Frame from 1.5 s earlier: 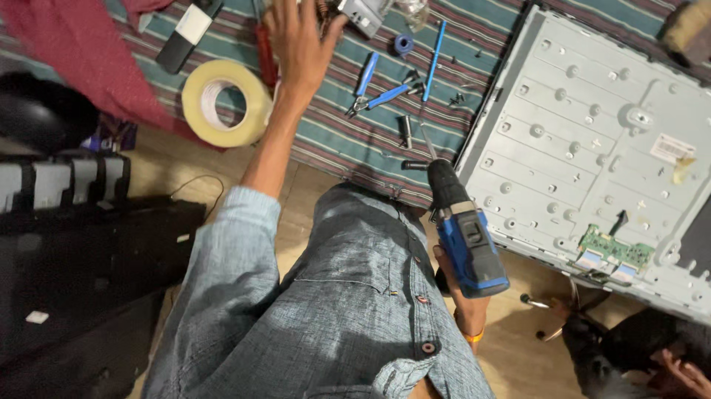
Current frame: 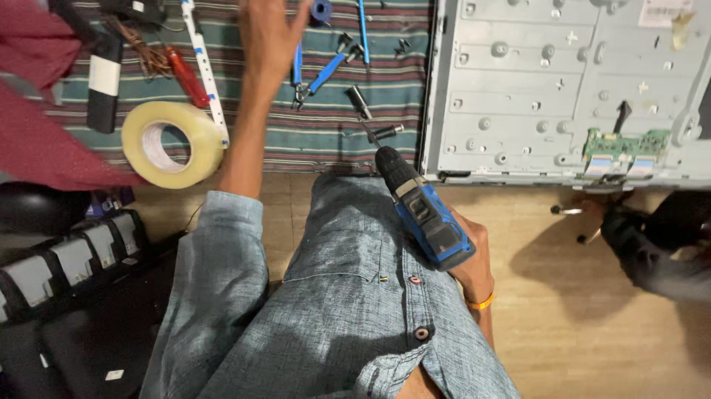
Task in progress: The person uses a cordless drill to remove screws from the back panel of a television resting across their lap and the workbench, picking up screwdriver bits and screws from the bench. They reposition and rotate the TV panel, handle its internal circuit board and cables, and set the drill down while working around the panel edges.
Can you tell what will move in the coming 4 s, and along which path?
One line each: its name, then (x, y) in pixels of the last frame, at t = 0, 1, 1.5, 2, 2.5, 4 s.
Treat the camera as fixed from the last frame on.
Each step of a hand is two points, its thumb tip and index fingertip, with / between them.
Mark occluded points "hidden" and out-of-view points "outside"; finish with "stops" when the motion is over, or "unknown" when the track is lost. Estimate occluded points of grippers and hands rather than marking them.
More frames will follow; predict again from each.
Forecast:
blue and black cordless drill: (425, 216) (436, 209) (301, 173) (278, 149) (278, 140) (272, 136)
grey metal-backed TV panel: (589, 72) (589, 72) (589, 72) (589, 72) (589, 72) outside
blue-handled cutting pliers: (310, 78) (266, 67) (265, 61) (265, 61) (265, 61) hidden
left hand: (307, 3)/outside (309, 65)/(307, 60) (300, 145)/(296, 135) (264, 116)/(265, 107) (270, 108)/(251, 92) (453, 163)/(448, 153)
right hand: (432, 234)/(435, 208) (420, 231)/(433, 218) (349, 180)/(319, 153) (364, 193)/(358, 159) (500, 190)/(510, 177) (675, 178)/(668, 177)

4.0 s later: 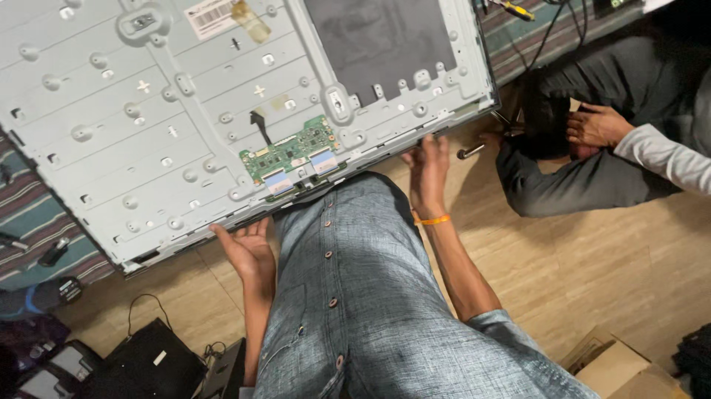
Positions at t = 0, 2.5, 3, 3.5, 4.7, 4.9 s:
grey metal-backed TV panel: (233, 94) hidden hidden hidden (216, 112) (219, 92)
right hand: (429, 137)/(430, 134) (158, 225)/(117, 201) (229, 250)/(197, 232) (373, 100)/(376, 75) (480, 115)/(481, 103) (483, 75)/(488, 60)

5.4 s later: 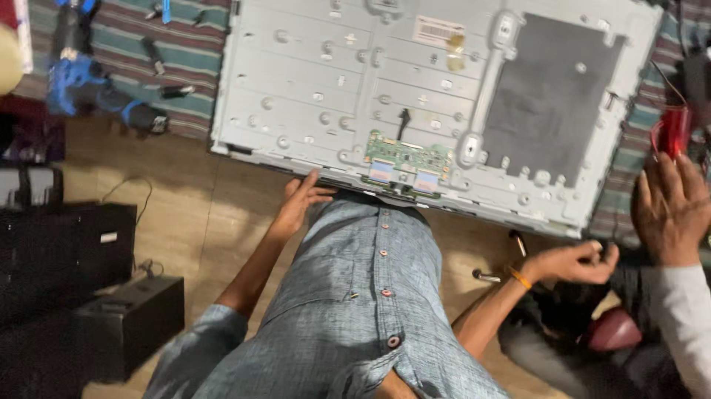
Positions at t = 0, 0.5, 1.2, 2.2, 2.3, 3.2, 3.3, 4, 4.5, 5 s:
grey metal-backed TV panel: (428, 89) (424, 84) (401, 68) (416, 67) stops
red-handled screwdriver: (673, 130) (673, 130) (673, 130) (673, 130) (673, 130) hidden hidden (630, 128) hidden hidden
red and black test leads: (666, 175) (666, 175) (666, 175) (666, 175) (666, 175) (666, 175) (666, 175) (687, 167) (688, 155) (705, 168)
left hand: (314, 173)/(322, 177) (323, 203)/(320, 195) (394, 141)/(391, 125) (430, 141)/(427, 132) (426, 142)/(424, 133) (434, 140)/(433, 133) (435, 139)/(432, 133) (438, 143)/(435, 137) (429, 148)/(428, 141) (380, 155)/(381, 147)
right hand: (647, 182)/(650, 169) (575, 192)/(579, 184) (651, 108)/outside (681, 106)/outside unknown

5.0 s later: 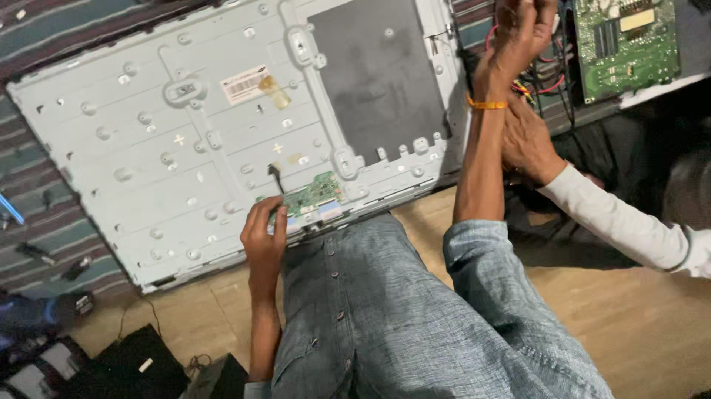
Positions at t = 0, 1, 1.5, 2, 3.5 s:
blue and black cordless drill: (28, 314) (28, 314) (28, 314) (26, 295) (215, 252)
red and black test leads: (535, 69) (408, 145) hidden hidden hidden
left hand: (282, 207)/(279, 200) (207, 257)/(200, 250) (97, 290)/(90, 285) (30, 289)/outside (56, 260)/(56, 259)
right hand: outside (233, 214)/(213, 213) (171, 241)/(154, 239) (154, 254)/(142, 251) (219, 290)/(218, 252)

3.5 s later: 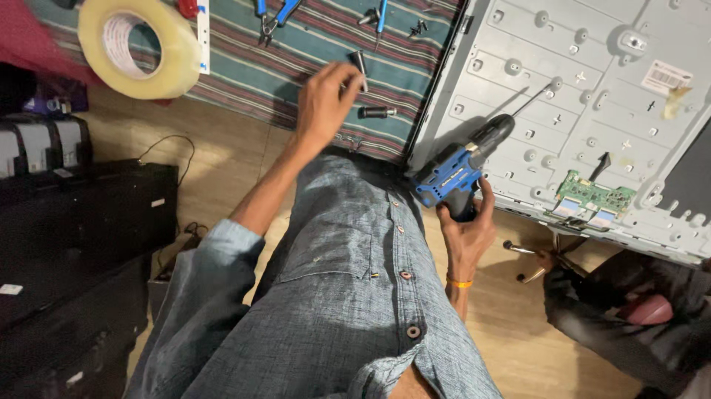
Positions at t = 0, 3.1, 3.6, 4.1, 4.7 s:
blue and black cordless drill: (458, 172) (432, 170) (430, 168) (427, 168) (405, 162)
right hand: (442, 206)/(482, 178) (422, 206)/(457, 174) (418, 203)/(454, 172) (416, 202)/(452, 172) (400, 199)/(442, 167)

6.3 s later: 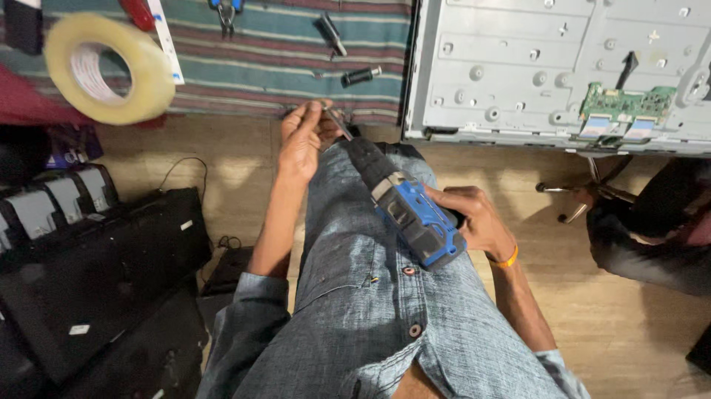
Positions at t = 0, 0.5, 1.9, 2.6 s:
blue and black cordless drill: (409, 213) (419, 290) (436, 194) (393, 130)
roll of clear packing tape: (109, 69) (109, 69) (109, 69) outside
left hand: (314, 106)/(326, 105) (329, 192)/(339, 190) (274, 101)/(313, 85) (5, 133)/(16, 129)
right hand: (435, 233)/(425, 190) (440, 310)/(428, 268) (407, 221)/(412, 184) (360, 160)/(371, 119)

